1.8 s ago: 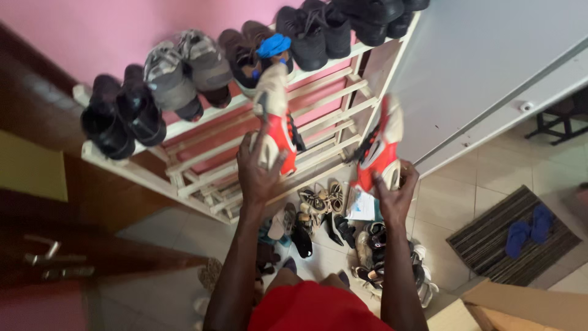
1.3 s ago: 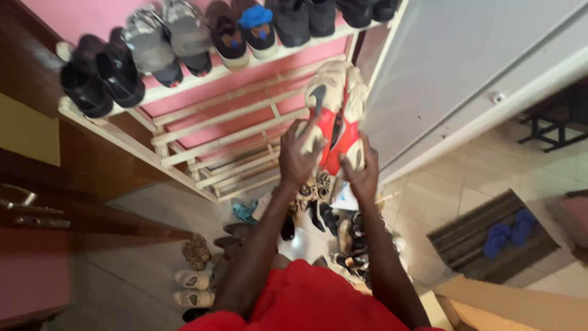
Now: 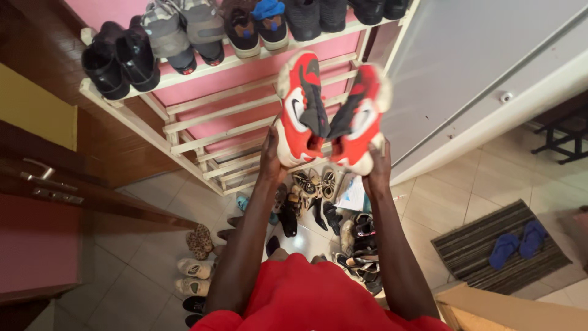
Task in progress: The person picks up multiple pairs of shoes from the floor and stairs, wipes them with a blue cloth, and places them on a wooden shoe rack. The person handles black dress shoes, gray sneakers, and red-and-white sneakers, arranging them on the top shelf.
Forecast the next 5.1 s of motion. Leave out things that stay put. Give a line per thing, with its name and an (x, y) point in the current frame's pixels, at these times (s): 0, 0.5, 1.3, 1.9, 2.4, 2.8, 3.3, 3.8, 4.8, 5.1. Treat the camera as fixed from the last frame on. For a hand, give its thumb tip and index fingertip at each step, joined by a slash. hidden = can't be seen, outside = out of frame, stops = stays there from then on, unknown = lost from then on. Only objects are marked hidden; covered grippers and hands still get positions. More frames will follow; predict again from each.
red-and-white sneaker: (301, 109) (302, 104) (260, 97) (227, 70) (194, 62) (192, 59) (196, 58) (187, 72) (182, 99) (209, 95)
red-and-white sneaker: (360, 120) (345, 105) (307, 111) (269, 86) (231, 75) (231, 69) (235, 65) (226, 74) (221, 106) (241, 98)
blue cloth: (268, 7) (268, 7) (268, 7) (268, 7) (268, 7) (253, 1) outside outside (99, 23) (99, 23)
left hand: (271, 128)/(286, 112) (278, 122)/(281, 106) (305, 154)/(289, 120) (257, 142)/(252, 121) (226, 126)/(216, 108) (229, 118)/(218, 100) (237, 115)/(225, 93) (232, 119)/(219, 103) (224, 133)/(212, 117) (242, 140)/(234, 125)
right hand: (370, 141)/(370, 126) (366, 133)/(338, 120) (325, 128)/(306, 116) (293, 115)/(271, 105) (273, 82)/(253, 87) (249, 3)/outside outside outside (151, 63)/(149, 42) (239, 149)/(236, 104)

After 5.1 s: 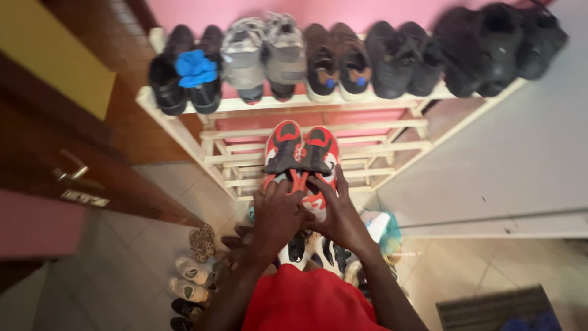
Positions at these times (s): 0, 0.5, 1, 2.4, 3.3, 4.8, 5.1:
red-and-white sneaker: (283, 156) (352, 115) (331, 13) (315, 30) (319, 28) (314, 36) (314, 36)
red-and-white sneaker: (319, 170) (407, 139) (389, 19) (353, 27) stops
left hand: (310, 217)/(303, 196) (348, 200)/(372, 181) (347, 45)/(352, 12) (333, 62)/(304, 26) (335, 44)/(307, 14) (237, 75)/(201, 67) (244, 78)/(208, 65)
right hand: (306, 227)/(313, 178) (366, 198)/(411, 169) (373, 46)/outside (339, 53)/(372, 26) (338, 57)/(374, 33) (263, 91)/(294, 66) (256, 70)/(283, 61)

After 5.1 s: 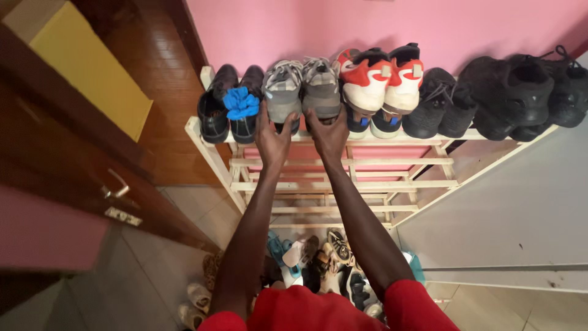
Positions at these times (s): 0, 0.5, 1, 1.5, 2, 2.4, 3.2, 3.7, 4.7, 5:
black knit sneaker: (428, 103) (428, 103) (428, 103) (428, 103) (428, 103) (428, 103) (428, 103) (428, 103) (411, 102) (409, 102)
black knit sneaker: (458, 109) (458, 109) (458, 109) (458, 109) (458, 109) (458, 109) (458, 109) (458, 109) (443, 101) (442, 102)
left hand: (295, 116)/(263, 102) (294, 124)/(260, 108) (295, 125)/(269, 114) (292, 132)/(264, 117) (221, 130)/(198, 113) (223, 131)/(202, 116) (223, 141)/(189, 117) (238, 138)/(222, 127) (427, 138)/(399, 118) (427, 139)/(401, 119)
right hand: (308, 110)/(332, 103) (304, 123)/(330, 112) (307, 122)/(324, 124) (308, 127)/(326, 129) (232, 148)/(236, 111) (242, 144)/(237, 118) (234, 141)/(240, 106) (280, 171)/(280, 152) (439, 128)/(480, 111) (441, 132)/(483, 111)

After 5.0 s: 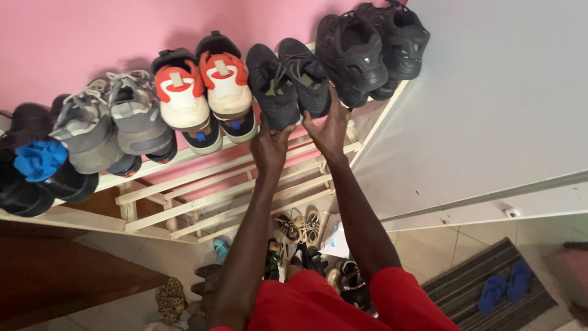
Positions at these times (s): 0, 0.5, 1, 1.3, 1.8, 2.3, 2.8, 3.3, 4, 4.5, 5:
left hand: (294, 127)/(263, 112) (303, 128)/(280, 108) (376, 98)/(395, 73) (379, 97)/(395, 77) (373, 95)/(396, 78) (377, 93)/(397, 75) (375, 102)/(369, 84) (374, 106)/(361, 90) (349, 54)/(330, 58) (354, 75)/(338, 68) (306, 109)/(264, 95)
right hand: (306, 115)/(333, 84) (331, 106)/(349, 93) (367, 99)/(374, 89) (359, 101)/(370, 91) (404, 66)/(437, 57) (401, 73)/(436, 57) (392, 93)/(429, 78) (394, 90)/(430, 75) (404, 72)/(430, 50) (416, 86)/(441, 76) (308, 110)/(343, 85)

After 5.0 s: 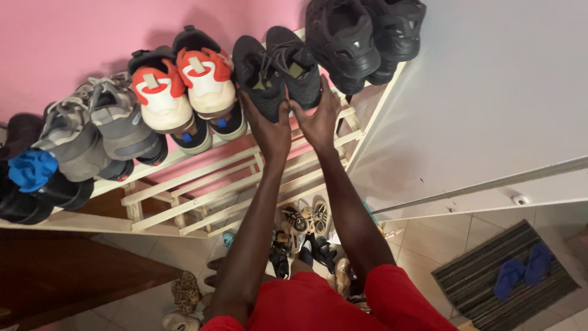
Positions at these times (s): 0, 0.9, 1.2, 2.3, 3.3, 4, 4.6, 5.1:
left hand: (287, 103)/(241, 92) (293, 103)/(241, 85) (321, 111)/(301, 80) (322, 105)/(316, 72) (369, 69)/(388, 53) (221, 131)/(176, 131) (207, 124)/(152, 118) (207, 144)/(161, 138)
right hand: (290, 104)/(325, 74) (303, 100)/(328, 84) (334, 91)/(374, 75) (331, 74)/(369, 49) (388, 47)/(425, 29) (225, 129)/(254, 83) (202, 117)/(233, 74) (246, 115)/(251, 84)

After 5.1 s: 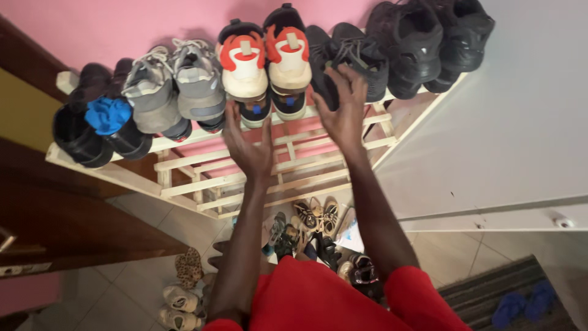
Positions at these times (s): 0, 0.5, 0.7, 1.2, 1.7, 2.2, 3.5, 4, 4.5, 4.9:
red-and-white sneaker: (243, 63) (243, 63) (243, 63) (243, 63) (243, 63) (243, 63) (243, 63) (243, 63) (262, 68) (274, 63)
red-and-white sneaker: (288, 51) (288, 51) (288, 51) (288, 51) (288, 51) (288, 51) (288, 51) (288, 51) (306, 58) (323, 54)
black knit sneaker: (325, 64) (340, 69) (347, 61) (377, 23) (105, 66) (33, 109) (57, 122) stops
black knit sneaker: (362, 61) (366, 55) (375, 53) (433, 9) (173, 34) (87, 82) (113, 105) stops
brown sneaker with blue heel tab: (254, 109) (254, 109) (254, 109) (254, 109) (254, 109) (254, 109) (254, 109) (254, 109) (270, 109) (283, 105)
brown sneaker with blue heel tab: (289, 102) (289, 102) (289, 102) (289, 102) (289, 102) (289, 102) (289, 102) (289, 102) (304, 103) (319, 96)
left hand: (269, 120)/(230, 105) (316, 131)/(301, 111) (314, 126)/(300, 110) (316, 130)/(307, 116) (62, 155)/(25, 108) (22, 153)/(2, 124) (53, 159)/(3, 163) (285, 128)/(249, 110) (290, 107)/(243, 90) (303, 105)/(251, 78)
right hand: (312, 98)/(328, 68) (352, 103)/(360, 73) (357, 92)/(370, 62) (394, 41)/(415, 15) (101, 90)/(128, 66) (34, 149)/(30, 106) (195, 133)/(202, 103) (293, 114)/(332, 89) (291, 106)/(315, 87) (305, 102)/(328, 83)

